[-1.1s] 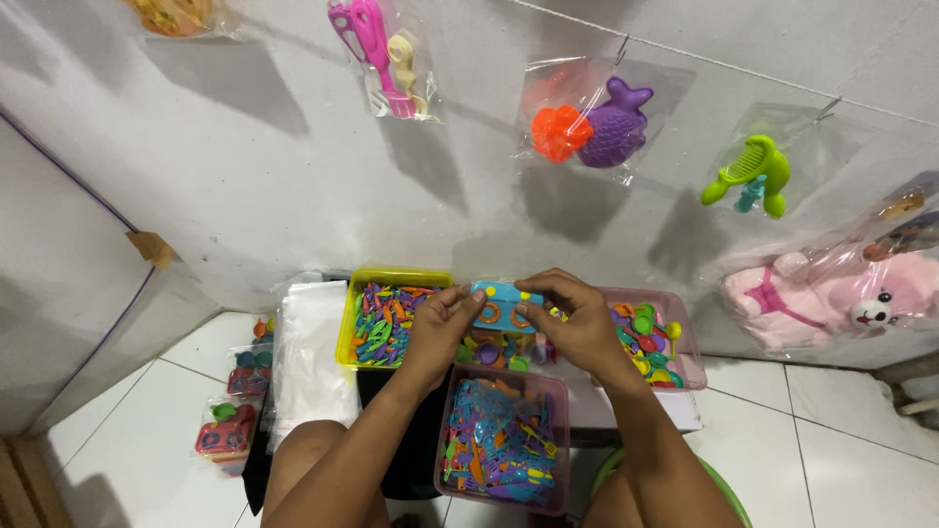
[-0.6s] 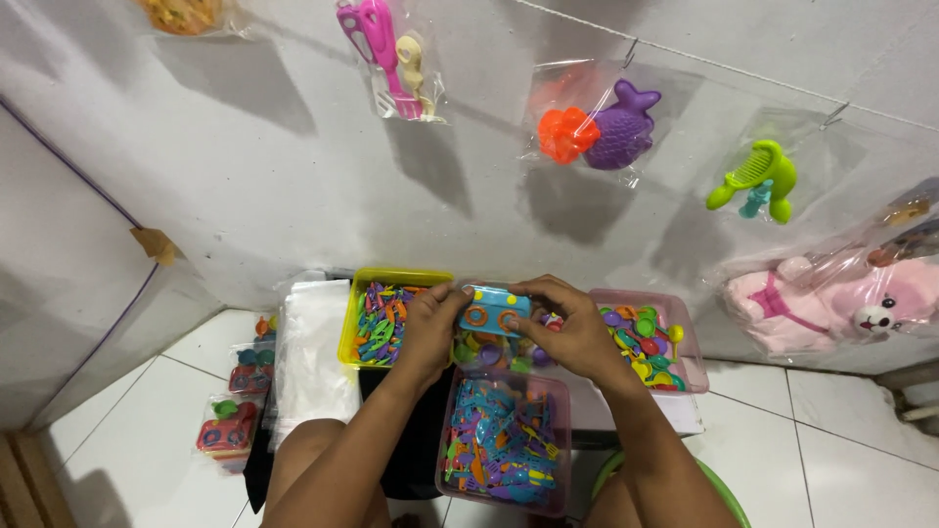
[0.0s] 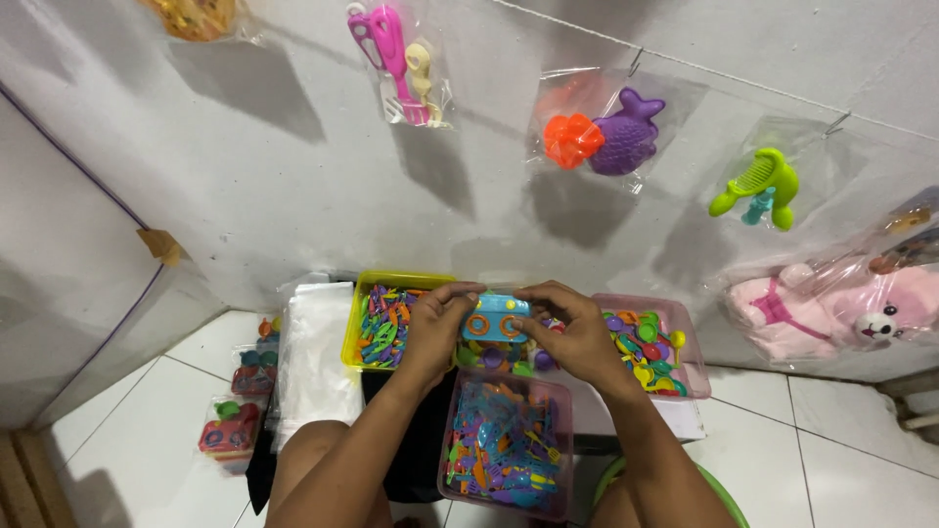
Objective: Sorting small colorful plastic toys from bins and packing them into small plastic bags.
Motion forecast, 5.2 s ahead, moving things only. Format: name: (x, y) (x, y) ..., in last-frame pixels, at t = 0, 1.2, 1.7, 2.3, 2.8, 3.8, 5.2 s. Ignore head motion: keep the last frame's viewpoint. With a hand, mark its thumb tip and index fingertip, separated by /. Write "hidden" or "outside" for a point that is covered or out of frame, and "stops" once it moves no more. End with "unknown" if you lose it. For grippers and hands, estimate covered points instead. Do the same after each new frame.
blue toy stove: (496, 318) (503, 320) (504, 322) (513, 329) (512, 332) (539, 310) (628, 288)
small clear plastic bag: (494, 333) (499, 337) (500, 338) (505, 338) (502, 346) (497, 357) (488, 362)
left hand: (476, 298)/(485, 290) (491, 311)/(491, 292) (481, 299)/(493, 294) (506, 342)/(506, 306) (499, 350)/(506, 309) (499, 343)/(501, 304) (502, 327)/(502, 319)
right hand: (512, 327)/(513, 297) (527, 312)/(532, 305) (525, 311)/(531, 305) (535, 309)/(538, 314) (531, 336)/(533, 320) (551, 304)/(553, 308) (662, 265)/(617, 253)

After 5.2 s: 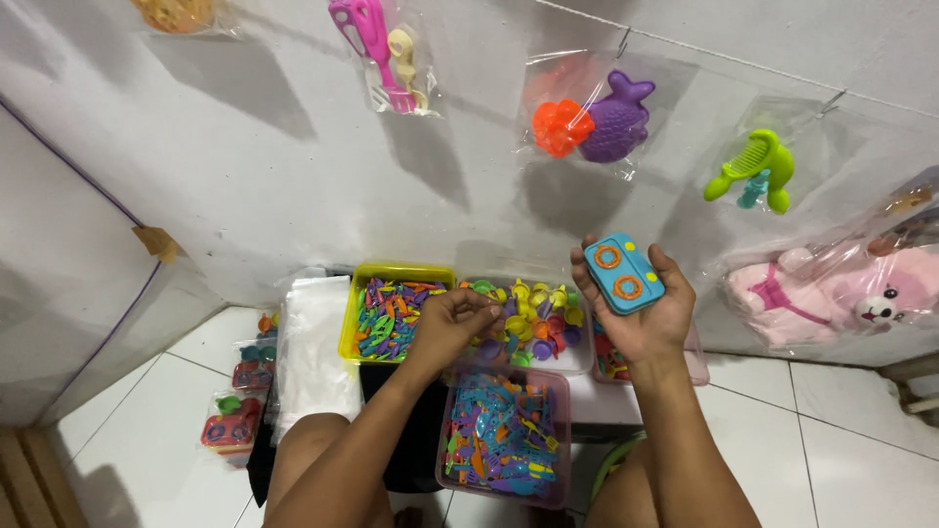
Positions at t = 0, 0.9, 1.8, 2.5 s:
blue toy stove: (624, 273) (641, 271) (547, 284) (518, 294)
right hand: (657, 249)/(612, 237) (689, 242)/(636, 246) (571, 269)/(577, 258) (544, 288)/(547, 276)

